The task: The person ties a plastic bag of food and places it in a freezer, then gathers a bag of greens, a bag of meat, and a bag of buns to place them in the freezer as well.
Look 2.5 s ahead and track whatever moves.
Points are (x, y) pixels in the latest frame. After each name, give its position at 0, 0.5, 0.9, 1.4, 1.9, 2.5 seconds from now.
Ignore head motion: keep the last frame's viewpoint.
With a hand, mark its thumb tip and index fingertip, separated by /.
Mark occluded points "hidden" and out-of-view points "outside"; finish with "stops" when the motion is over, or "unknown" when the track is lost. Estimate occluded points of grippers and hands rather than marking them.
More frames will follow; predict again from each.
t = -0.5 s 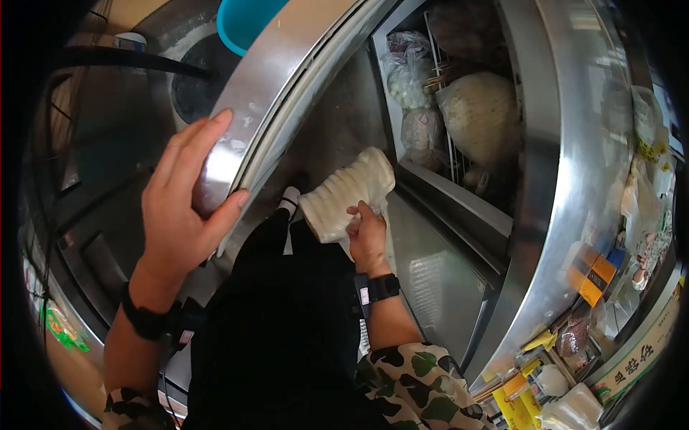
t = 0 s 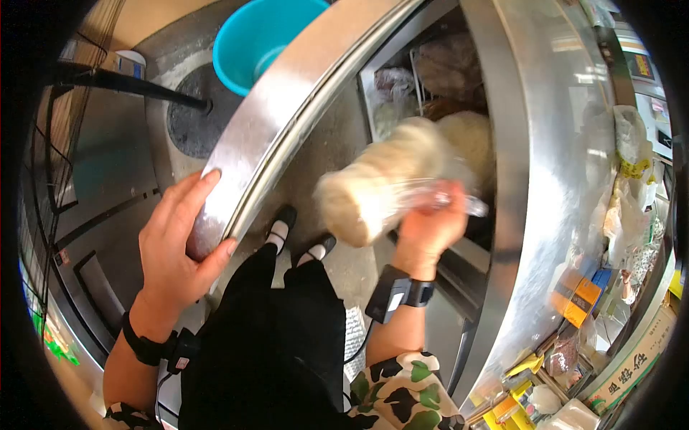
clear plastic bag of white buns: (382, 181) (432, 97) (336, 195) (425, 232) (435, 231) hidden
stainless steel freezer door: (296, 105) (309, 74) (297, 90) (319, 126) stops
left hand: (223, 240)/(214, 176) (217, 232)/(205, 165) (213, 228)/(205, 183) (361, 233)/(381, 236) (421, 213)/(431, 219) (464, 249)/(463, 235)
right hand: (454, 184)/(449, 190) (464, 92)/(461, 87) (378, 196)/(378, 201) (453, 282)/(455, 275) (452, 279)/(444, 278) (393, 348)/(408, 331)

